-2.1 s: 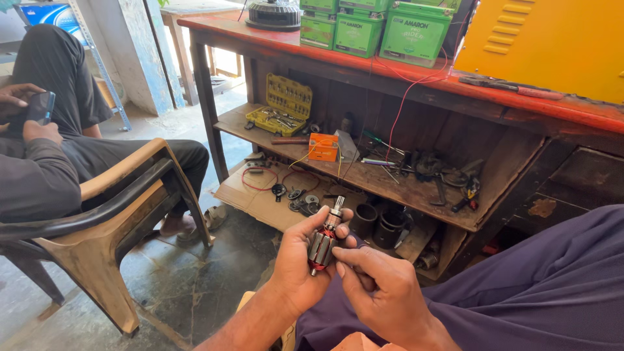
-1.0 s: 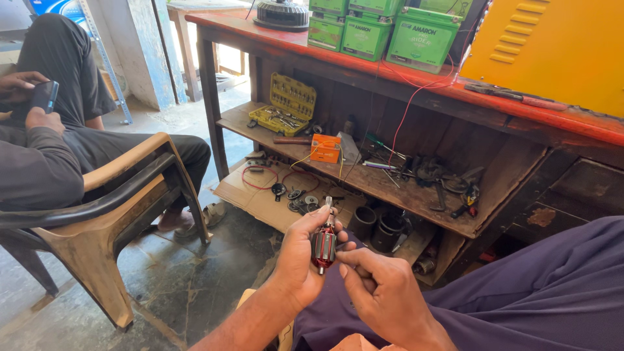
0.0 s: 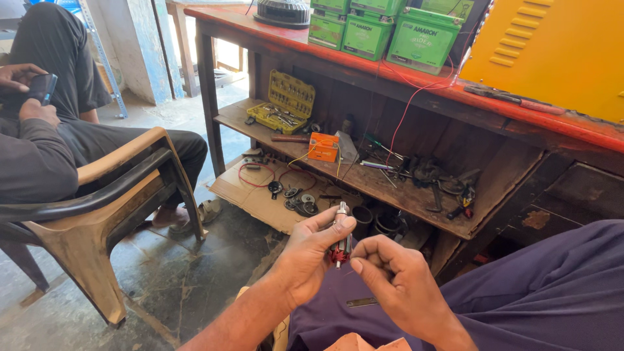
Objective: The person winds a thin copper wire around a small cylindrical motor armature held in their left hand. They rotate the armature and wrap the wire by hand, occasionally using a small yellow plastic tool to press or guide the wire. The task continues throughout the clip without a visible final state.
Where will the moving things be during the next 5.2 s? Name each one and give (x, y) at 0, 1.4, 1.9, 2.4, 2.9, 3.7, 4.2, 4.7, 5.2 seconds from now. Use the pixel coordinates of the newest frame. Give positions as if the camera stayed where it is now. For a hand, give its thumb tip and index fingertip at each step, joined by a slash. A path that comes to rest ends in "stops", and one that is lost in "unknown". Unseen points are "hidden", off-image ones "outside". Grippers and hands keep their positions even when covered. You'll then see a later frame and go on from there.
small motor armature with red windings: (340, 241) (364, 234) (368, 235) (343, 237) (342, 237) (356, 237) (348, 228) (322, 215) (342, 225)
thin copper wire: (349, 278) hidden (368, 289) (363, 254) (361, 260) hidden hidden (335, 277) (430, 224)
left hand: (349, 219)/(346, 220) (369, 266)/(372, 203) (373, 259)/(376, 208) (339, 227)/(363, 205) (333, 228)/(362, 213) (347, 247)/(368, 227) (347, 231)/(357, 213) (316, 202)/(329, 188) (339, 230)/(355, 216)
right hand: (356, 265)/(355, 261) (371, 248)/(373, 239) (380, 240)/(384, 231) (369, 264)/(372, 257) (366, 270)/(367, 262) (370, 250)/(370, 243) (361, 252)/(363, 235) (350, 289)/(346, 280) (456, 224)/(451, 225)

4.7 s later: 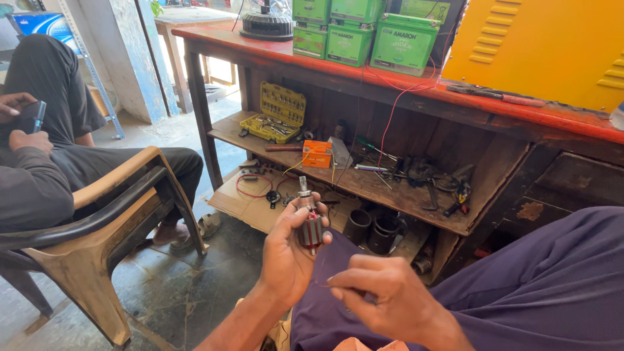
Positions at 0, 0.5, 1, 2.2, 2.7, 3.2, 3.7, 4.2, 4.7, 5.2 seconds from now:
small motor armature with red windings: (309, 222) (329, 231) (331, 234) (332, 237) (271, 250) (228, 294) (223, 300) (222, 301) (219, 301) (218, 306)
thin copper wire: (324, 284) (414, 224) (386, 222) (425, 268) (413, 244) (329, 284) (332, 280) (311, 306) (356, 274) (344, 275)
small flat yellow blade tool: (360, 307) (360, 307) (360, 307) (360, 307) (360, 307) (360, 307) (341, 293) (319, 278) (303, 280) (285, 282)
left hand: (301, 210)/(314, 196) (326, 237)/(342, 221) (326, 236)/(340, 223) (335, 238)/(340, 225) (279, 250)/(278, 245) (225, 301)/(226, 282) (224, 305)/(226, 287) (223, 306)/(225, 290) (228, 307)/(226, 284) (233, 314)/(228, 289)
right hand: (339, 295)/(334, 285) (438, 222)/(434, 224) (391, 242)/(400, 209) (355, 256)/(352, 250) (356, 261)/(352, 257) (339, 269)/(345, 258) (361, 318)/(348, 302) (310, 285)/(305, 288) (259, 308)/(263, 303) (279, 293)/(270, 275)

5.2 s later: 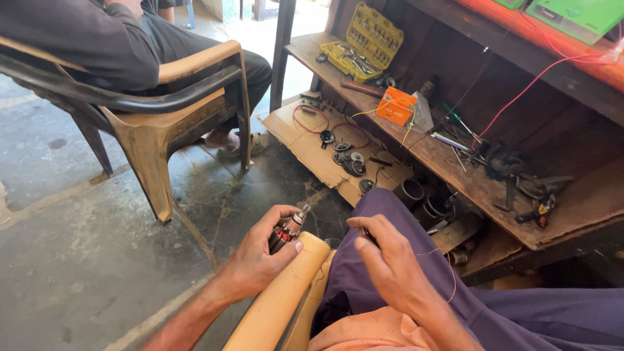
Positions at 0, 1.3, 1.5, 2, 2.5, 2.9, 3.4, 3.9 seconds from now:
thin copper wire: (434, 252) (421, 303) (427, 305) (416, 289) (418, 276) stops
small flat yellow blade tool: (367, 234) (307, 258) (307, 259) (305, 260) (308, 262) (303, 259) (304, 261) (312, 264)
right hand: (356, 242)/(349, 221) (308, 267)/(307, 252) (311, 268)/(310, 255) (308, 268)/(307, 256) (311, 270)/(309, 257) (307, 270)/(308, 257) (308, 272)/(309, 260) (316, 272)/(315, 261)

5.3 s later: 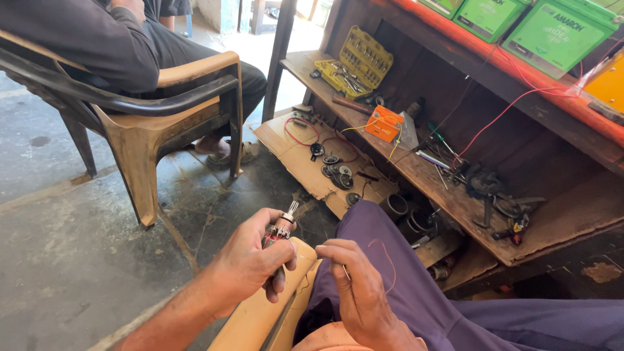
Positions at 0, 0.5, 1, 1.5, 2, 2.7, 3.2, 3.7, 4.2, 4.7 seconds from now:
small motor armature with red windings: (278, 234) (295, 248) (293, 241) (288, 254) (265, 233) (270, 237) stops
thin copper wire: (393, 278) (424, 300) (423, 296) (404, 295) (333, 292) (367, 273) (374, 271) (368, 269) (378, 266) (374, 263)
small flat yellow blade tool: (346, 273) (335, 305) (333, 286) (332, 271) (337, 238) (301, 260) (299, 265) (285, 268) (287, 268) (293, 271)
left hand: (294, 245)/(295, 228) (305, 257)/(309, 243) (314, 260)/(306, 229) (300, 287)/(302, 242) (274, 263)/(272, 227) (272, 262)/(275, 230) (275, 264)/(278, 228) stops
right hand: (335, 265)/(322, 249) (324, 273)/(321, 266) (320, 272)/(325, 269) (320, 269)/(319, 291) (345, 246)/(341, 226) (286, 283)/(277, 268) (294, 280)/(284, 265) (295, 282)/(288, 266) (295, 280)/(287, 265) (303, 283)/(294, 266)

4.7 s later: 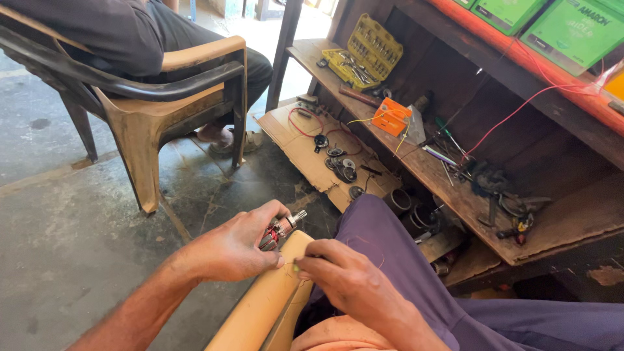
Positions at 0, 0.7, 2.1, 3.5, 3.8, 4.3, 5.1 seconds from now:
small motor armature with red windings: (277, 231) (289, 241) (289, 240) (287, 241) (286, 238) (283, 226) (298, 241)
thin copper wire: (381, 261) (378, 262) (374, 260) hidden (372, 261) (349, 239) (357, 231)
small flat yellow blade tool: (297, 266) (300, 261) (317, 267) (319, 272) (316, 268) (371, 241) (373, 255)
left hand: (281, 261)/(285, 220) (285, 267)/(295, 230) (281, 257)/(291, 226) (280, 259)/(293, 226) (282, 258)/(290, 224) (304, 245)/(301, 226) (310, 257)/(313, 240)
right hand: (308, 278)/(300, 261) (313, 276)/(302, 258) (314, 284)/(295, 260) (322, 292)/(302, 263) (320, 285)/(300, 260) (368, 256)/(362, 248) (357, 256)/(355, 250)

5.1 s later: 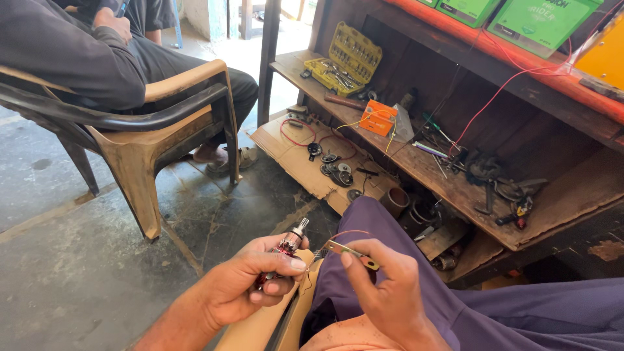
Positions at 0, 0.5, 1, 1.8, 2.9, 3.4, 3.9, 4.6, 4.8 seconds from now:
small motor armature with red windings: (285, 251) (285, 254) (279, 253) (261, 237) (265, 237) (288, 221) (380, 223) (410, 231) (417, 224)
thin copper wire: (341, 234) (360, 232) (387, 241) (285, 275) (278, 274) (363, 237) (489, 274) (449, 270) (612, 326)
small flat yellow blade tool: (355, 255) (338, 243) (321, 256) (291, 284) (301, 270) (361, 289) (413, 305) stops
left hand: (297, 265)/(301, 248) (300, 269)/(303, 251) (302, 287)/(301, 241) (268, 273)/(274, 240) (268, 270)/(275, 241) (299, 258)/(302, 226) (404, 258)/(399, 220) (435, 264)/(426, 227) (444, 261)/(435, 224)
right hand: (344, 258)/(341, 252) (348, 264)/(332, 244) (320, 285)/(321, 279) (315, 282)/(298, 268) (296, 284)/(283, 260) (392, 295)/(383, 280) (548, 254)/(584, 237) (477, 289)/(522, 254) (452, 280)/(465, 261)

